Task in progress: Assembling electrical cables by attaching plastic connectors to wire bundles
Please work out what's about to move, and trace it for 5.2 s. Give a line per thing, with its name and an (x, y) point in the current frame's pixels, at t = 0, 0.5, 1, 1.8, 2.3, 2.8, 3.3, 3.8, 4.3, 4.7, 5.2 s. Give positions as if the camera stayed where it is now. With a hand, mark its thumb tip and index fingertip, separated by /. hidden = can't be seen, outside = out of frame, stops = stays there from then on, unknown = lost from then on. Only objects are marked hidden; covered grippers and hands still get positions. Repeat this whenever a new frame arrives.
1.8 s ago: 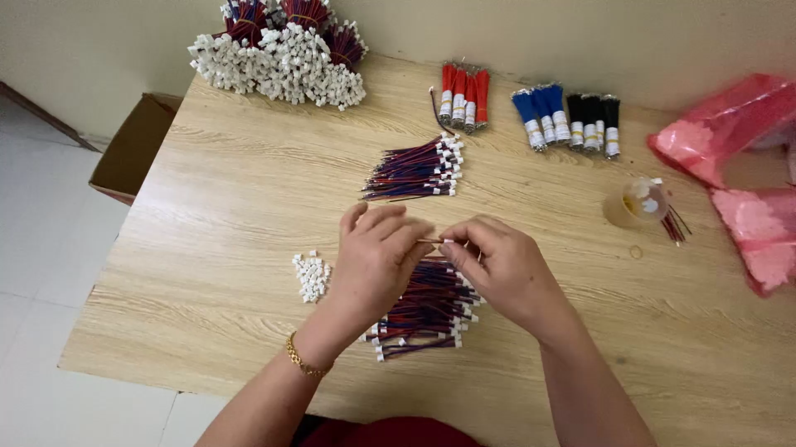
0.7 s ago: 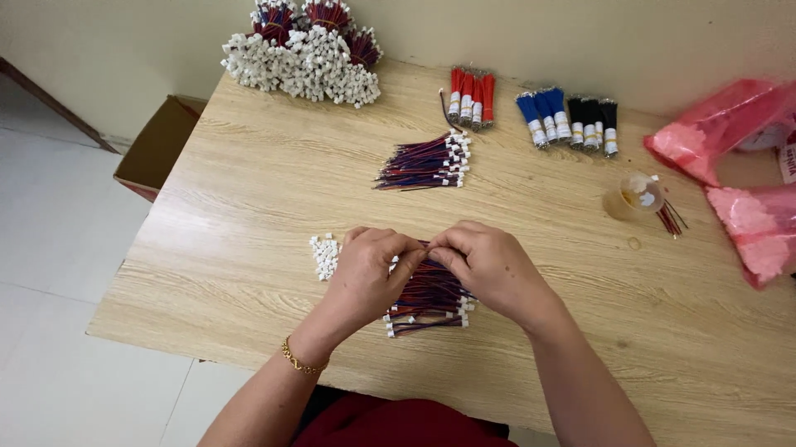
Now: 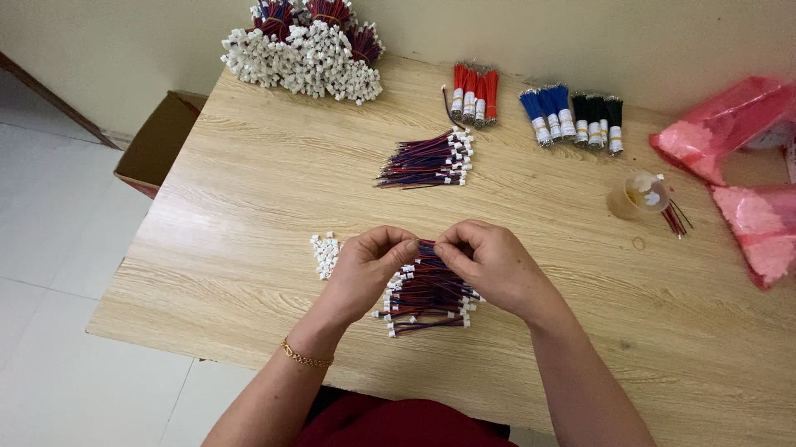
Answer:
small white plastic connector: hidden hidden hidden hidden hidden hidden (395, 232) (413, 247) (415, 250) (414, 250) (411, 239)
left hand: (415, 244)/(418, 242) (411, 235)/(416, 234) (414, 234)/(421, 232) (406, 233)/(414, 237) (398, 242)/(400, 244) (332, 233)/(330, 230) (396, 237)/(393, 225) (409, 248)/(411, 238) (410, 251)/(412, 241) (411, 251)/(411, 242) (408, 240)/(411, 232)
right hand: (439, 249)/(439, 251) (434, 237)/(432, 234) (428, 237)/(424, 241) (426, 244)/(427, 245) (420, 258)/(420, 257) (422, 245)/(422, 249) (424, 247)/(424, 249) (427, 255)/(431, 259) (427, 256)/(431, 260) (421, 250)/(422, 255) (424, 252)/(423, 250)

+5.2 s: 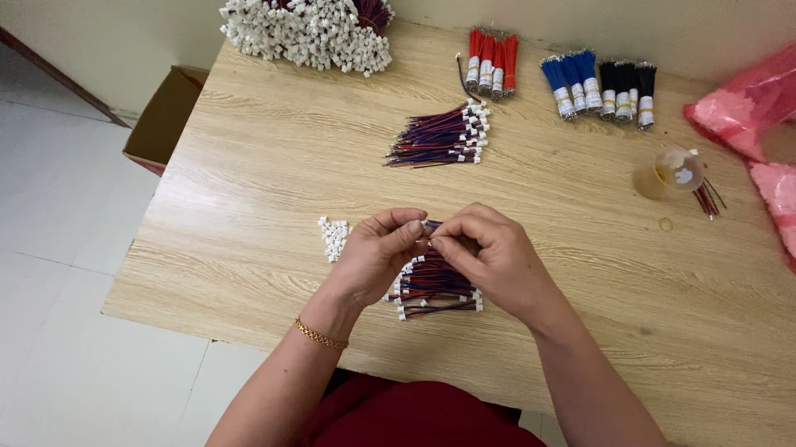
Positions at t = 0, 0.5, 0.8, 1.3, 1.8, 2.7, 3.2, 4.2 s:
red, blue and black wire cable: (432, 231) (434, 231) (437, 227) (452, 218) (452, 218) hidden hidden hidden
red, blue and black wire cable: hidden hidden hidden hidden (425, 163) (458, 216) (447, 221) (433, 219)
left hand: (420, 225)/(423, 216) (419, 226)/(424, 217) (424, 226)/(426, 218) (422, 224)/(424, 218) (418, 221)/(421, 210) (440, 220)/(444, 218) (411, 223)/(417, 224) (422, 217)/(426, 218)
right hand: (437, 240)/(435, 237) (441, 231)/(446, 236) (442, 227)/(447, 231) (471, 174)/(475, 167) (456, 166)/(460, 159) (480, 220)/(477, 215) (463, 221)/(463, 208) (445, 225)/(442, 226)

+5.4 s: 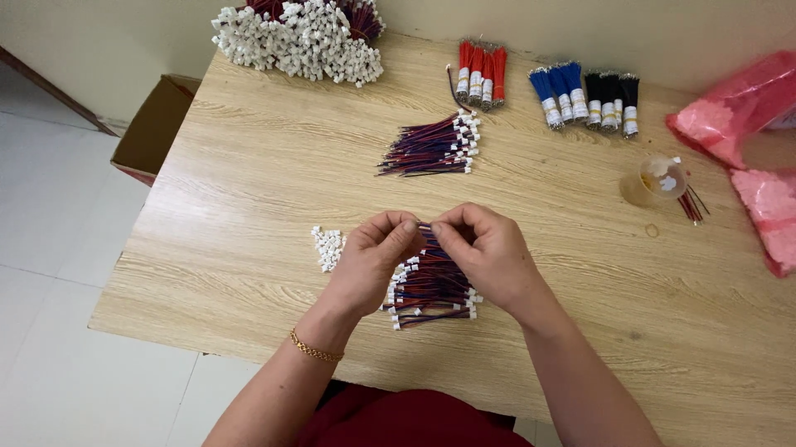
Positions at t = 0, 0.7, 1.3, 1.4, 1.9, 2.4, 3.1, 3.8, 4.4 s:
red, blue and black wire cable: (425, 225) (422, 224) (422, 227) (422, 228) (421, 230) (423, 230) (422, 233) (417, 257) (420, 259)
left hand: (414, 224)/(418, 225) (408, 225)/(415, 231) (413, 226)/(418, 226) (412, 223)/(418, 228) (410, 224)/(418, 230) (407, 225)/(420, 231) (408, 225)/(418, 234) (407, 255)/(410, 256) (347, 242)/(344, 233)
right hand: (436, 226)/(433, 228) (433, 224)/(430, 225) (431, 227)/(430, 228) (431, 229)/(432, 230) (428, 235)/(432, 234) (432, 236)/(436, 239) (428, 240)/(430, 242) (422, 266)/(423, 265) (422, 266)/(423, 267)

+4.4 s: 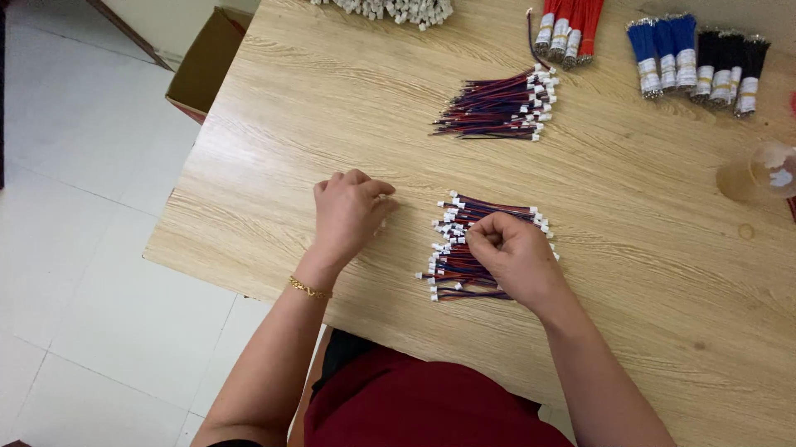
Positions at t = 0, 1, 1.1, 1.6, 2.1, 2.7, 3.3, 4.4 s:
left hand: (392, 204)/(391, 194) (455, 222)/(461, 213) (454, 223)/(460, 215) (457, 225)/(464, 217) (457, 224)/(464, 218) (461, 224)/(468, 218) (465, 222)/(468, 214) (462, 216)/(466, 211)
right hand: (472, 240)/(472, 241) (485, 242)/(487, 244) (485, 244)/(487, 246) (487, 240)/(487, 241) (484, 239)/(489, 240) (480, 237)/(485, 240) (481, 231)/(481, 232) (488, 227)/(494, 230)

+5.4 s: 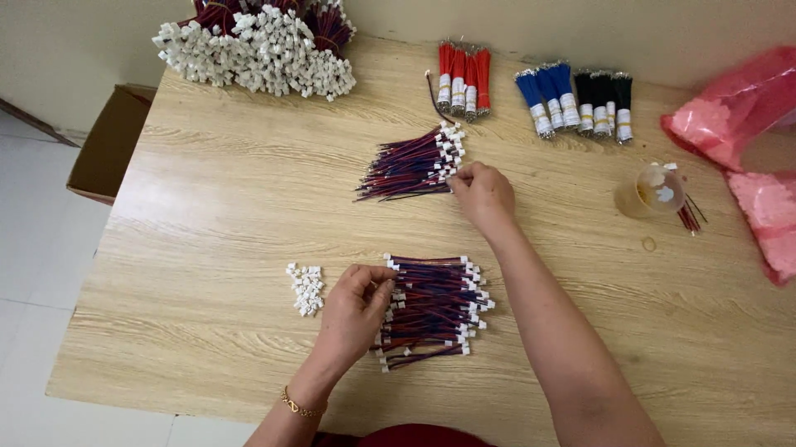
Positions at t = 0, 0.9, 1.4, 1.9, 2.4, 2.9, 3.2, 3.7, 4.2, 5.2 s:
red, blue and black wire cable: (417, 194) (455, 276) (454, 289) (421, 297) (420, 285) (415, 289) (417, 288) (418, 285) (410, 291) (409, 293)
left hand: (387, 284)/(392, 276) (447, 283)/(452, 275) (399, 298)/(407, 301) (410, 309)/(416, 304) (411, 289)/(415, 285) (410, 290)/(416, 292) (413, 293)/(415, 286) (401, 285)/(408, 281) (403, 286)/(406, 282) (398, 285)/(403, 285)
right hand: (453, 184)/(460, 179) (469, 281)/(477, 259) (503, 278)/(524, 246) (427, 310)/(428, 306) (427, 293)/(426, 294) (426, 298)/(424, 302) (427, 297)/(428, 297) (427, 295)/(429, 301) (414, 299)/(415, 296) (417, 300)/(420, 301)

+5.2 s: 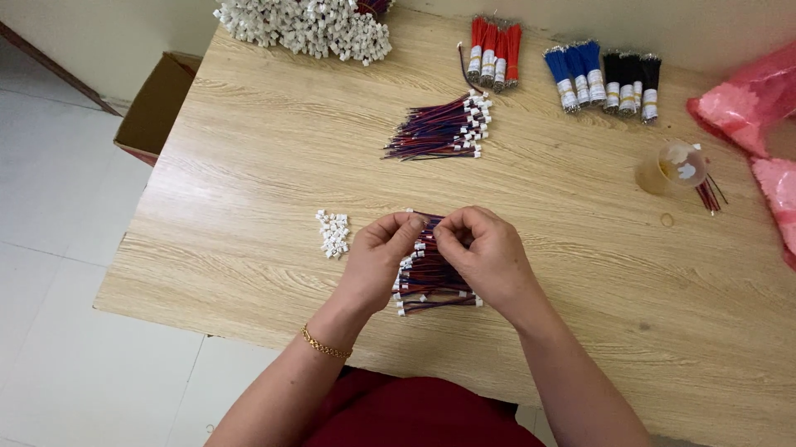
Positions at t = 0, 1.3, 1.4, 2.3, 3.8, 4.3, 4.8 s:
red, blue and black wire cable: (432, 226) (434, 238) stops
small white plastic connector: hidden hidden hidden (403, 227) (422, 235) stops
left hand: (422, 219)/(426, 222) (362, 228)/(362, 217) (360, 232)/(359, 216) (398, 224)/(404, 220) (410, 228)/(420, 224) stops
right hand: (439, 230)/(441, 233) (432, 247)/(435, 249) (434, 248)/(436, 250) (435, 252)/(437, 255) (439, 244)/(443, 248) stops

